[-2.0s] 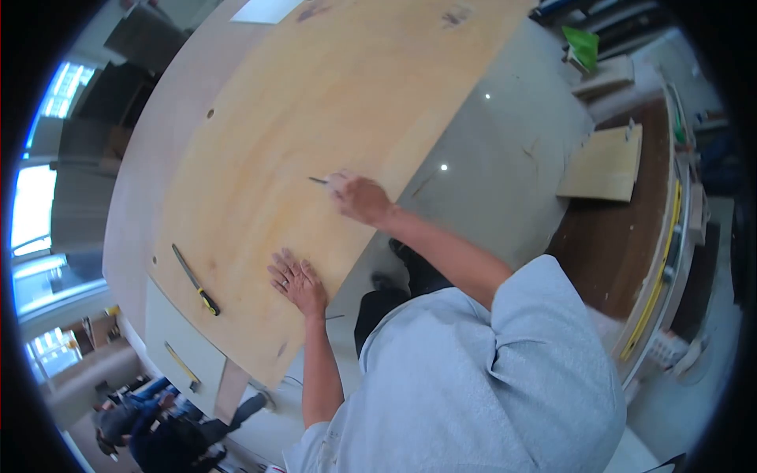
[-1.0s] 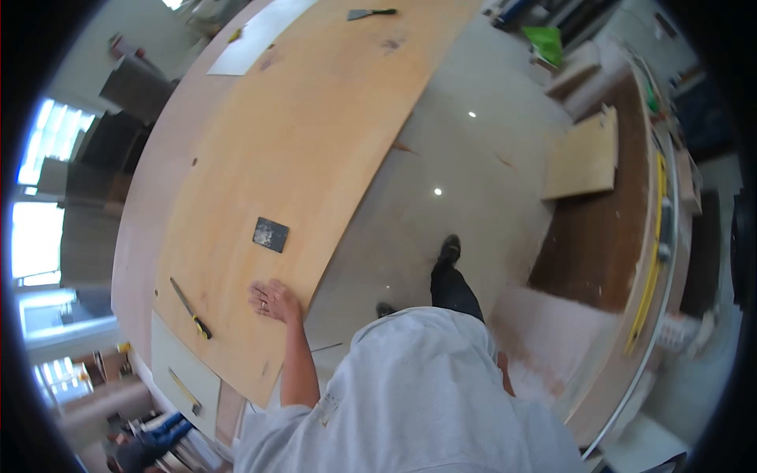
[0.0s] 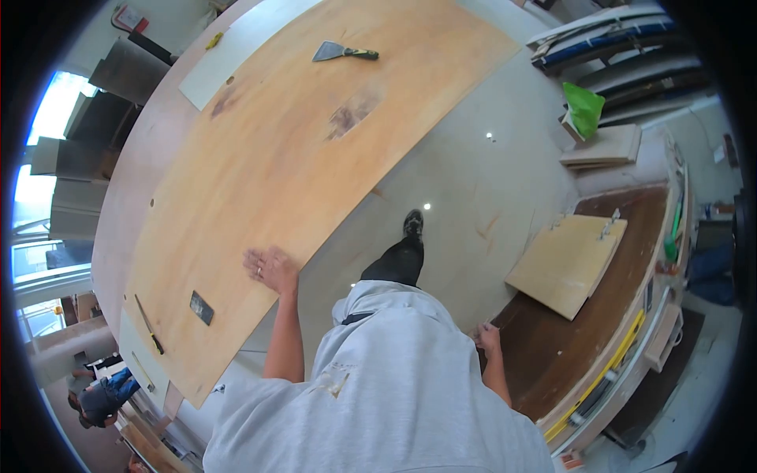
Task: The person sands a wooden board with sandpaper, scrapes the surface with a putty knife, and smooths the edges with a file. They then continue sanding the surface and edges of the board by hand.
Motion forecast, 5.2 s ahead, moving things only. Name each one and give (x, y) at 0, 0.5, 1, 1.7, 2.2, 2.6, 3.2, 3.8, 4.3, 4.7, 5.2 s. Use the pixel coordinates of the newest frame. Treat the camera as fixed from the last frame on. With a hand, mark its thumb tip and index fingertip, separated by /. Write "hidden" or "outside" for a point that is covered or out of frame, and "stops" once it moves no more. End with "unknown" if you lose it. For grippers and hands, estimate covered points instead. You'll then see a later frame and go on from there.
dark sandpaper piece: (202, 307) (202, 307) (202, 307) (202, 307) (202, 307) (202, 307) (202, 307) (202, 307) (197, 304) (227, 246) (358, 137)
putty knife with black and yellow handle: (342, 51) (342, 51) (342, 51) (405, 41) (328, 42) (260, 120) (253, 133) stops
left hand: (274, 248)/(250, 250) (329, 108)/(306, 106) (354, 93)/(329, 87) (379, 89)/(357, 80) (380, 80)/(353, 78) (385, 89)/(360, 85) (294, 274)/(280, 277) (211, 314)/(211, 319) (202, 307)/(196, 313) (226, 264)/(222, 255) (343, 141)/(345, 131)
right hand: (478, 324)/(475, 328) (536, 204)/(538, 205) (393, 49)/(386, 39) (422, 39)/(405, 32) (339, 37)/(322, 30) (283, 108)/(269, 95) (330, 132)/(311, 130) (349, 180)/(343, 175) (346, 178)/(345, 169) (300, 207)/(280, 189) (376, 142)/(356, 132)

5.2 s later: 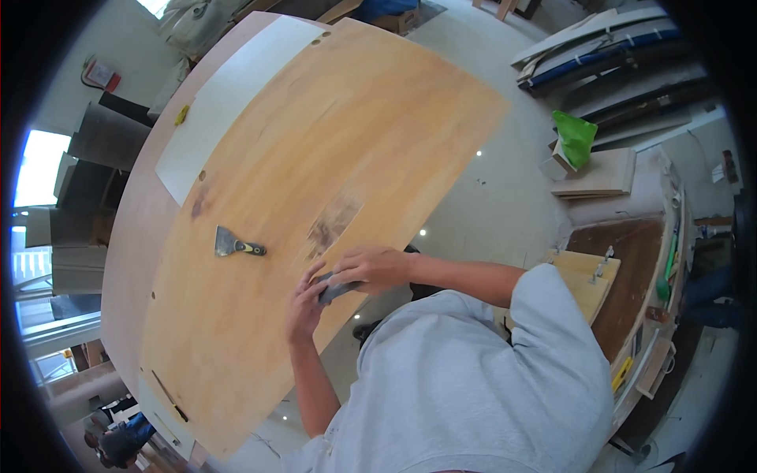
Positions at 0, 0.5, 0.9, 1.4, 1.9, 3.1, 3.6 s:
dark sandpaper piece: (335, 286) (453, 105) (400, 154) (384, 160) (335, 164) (301, 159) (272, 179)
putty knife with black and yellow handle: (237, 245) (237, 245) (232, 246) (228, 251) stops
left hand: (321, 284)/(323, 265) (274, 249)/(256, 240) (259, 240)/(239, 234) (256, 241)/(235, 237) (252, 241)/(232, 237) (249, 247)/(232, 242) (248, 251)/(233, 244)
right hand: (354, 284)/(332, 283) (446, 115)/(442, 96) (404, 173)/(395, 149) (384, 176)/(383, 148) (337, 175)/(331, 153) (310, 168)/(299, 152) (279, 184)/(271, 164)

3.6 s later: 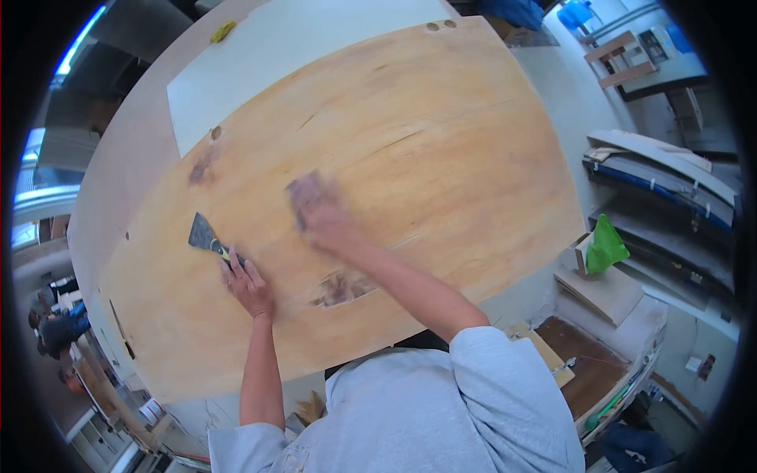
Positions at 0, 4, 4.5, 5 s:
dark sandpaper piece: (304, 200) hidden hidden (424, 301)

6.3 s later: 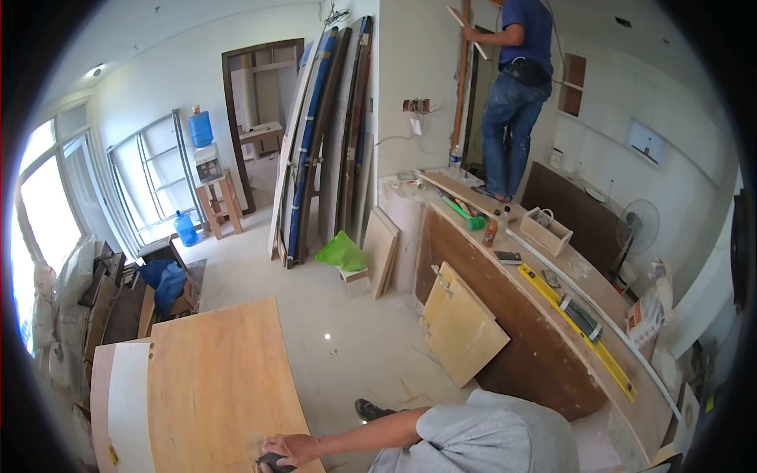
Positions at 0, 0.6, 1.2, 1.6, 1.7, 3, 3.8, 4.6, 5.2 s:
dark sandpaper piece: (274, 462) (287, 472) (274, 457) (270, 440) (269, 438) (231, 365) (261, 314) (243, 326) (210, 320)
left hand: (267, 467)/(271, 459) (264, 464)/(257, 459) (259, 470)/(244, 467) unknown
right hand: (282, 467)/(268, 452) outside (290, 459)/(265, 458) unknown

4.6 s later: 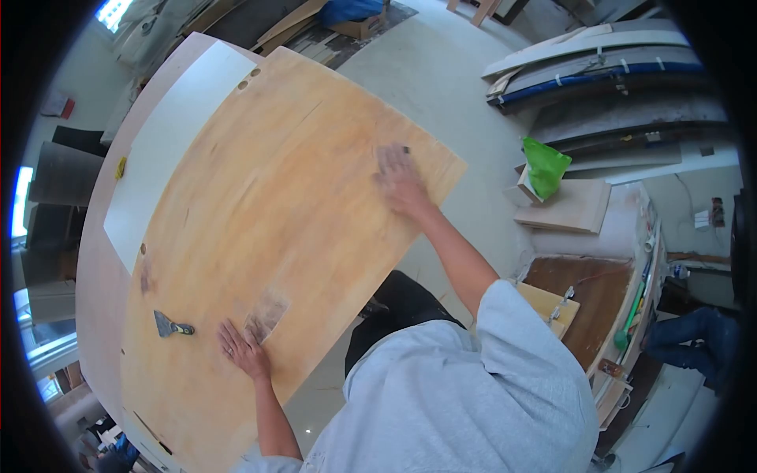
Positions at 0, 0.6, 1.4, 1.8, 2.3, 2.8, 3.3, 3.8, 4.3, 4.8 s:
dark sandpaper piece: (395, 162) (361, 106) (374, 118) (416, 146) (379, 109) (289, 53) (309, 60) (293, 49) (287, 49) (286, 53)
left hand: (246, 331)/(225, 321) (328, 217)/(299, 205) (346, 201)/(318, 199) (425, 188)/(402, 186) (428, 166)/(403, 168) (358, 91)/(331, 96) (366, 97)/(331, 95) (367, 99)/(333, 97) unknown
right hand: (376, 177)/(392, 150) (339, 124)/(349, 96) (379, 140)/(361, 116) (427, 172)/(406, 147) (384, 131)/(366, 106) (286, 63)/(278, 50) (307, 47)/(300, 61) (288, 38)/(280, 52) (287, 40)/(277, 54) (286, 46)/(283, 60)

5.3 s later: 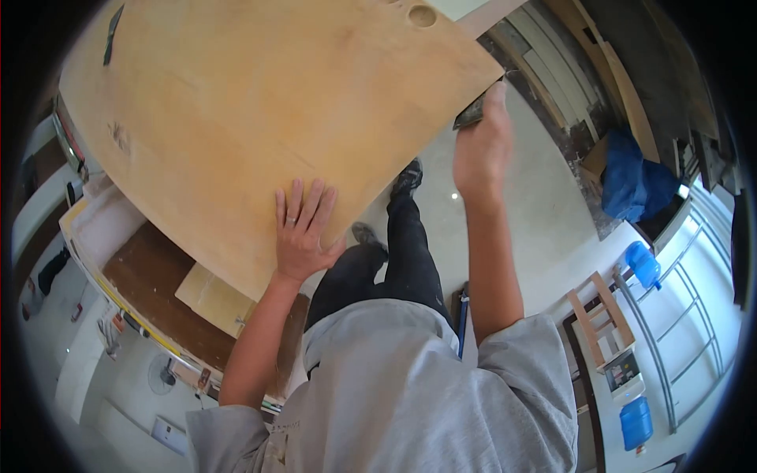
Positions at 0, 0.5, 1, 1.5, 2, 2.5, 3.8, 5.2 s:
dark sandpaper piece: (473, 110) (404, 171) (314, 270) (280, 312) (290, 319) (409, 267) (468, 286) (226, 259)
left hand: (338, 231)/(329, 190) (333, 236)/(324, 200) (285, 294)/(272, 281) (268, 313)/(257, 306) (256, 315)/(248, 305) (314, 298)/(309, 288) (338, 282)/(334, 272) (273, 325)/(257, 303)
right hand: (503, 83)/(470, 65) (416, 142)/(448, 126) (308, 265)/(336, 234) (272, 310)/(294, 284) (282, 321)/(293, 302) (406, 279)/(415, 259) (462, 295)/(475, 282) (233, 266)/(216, 251)

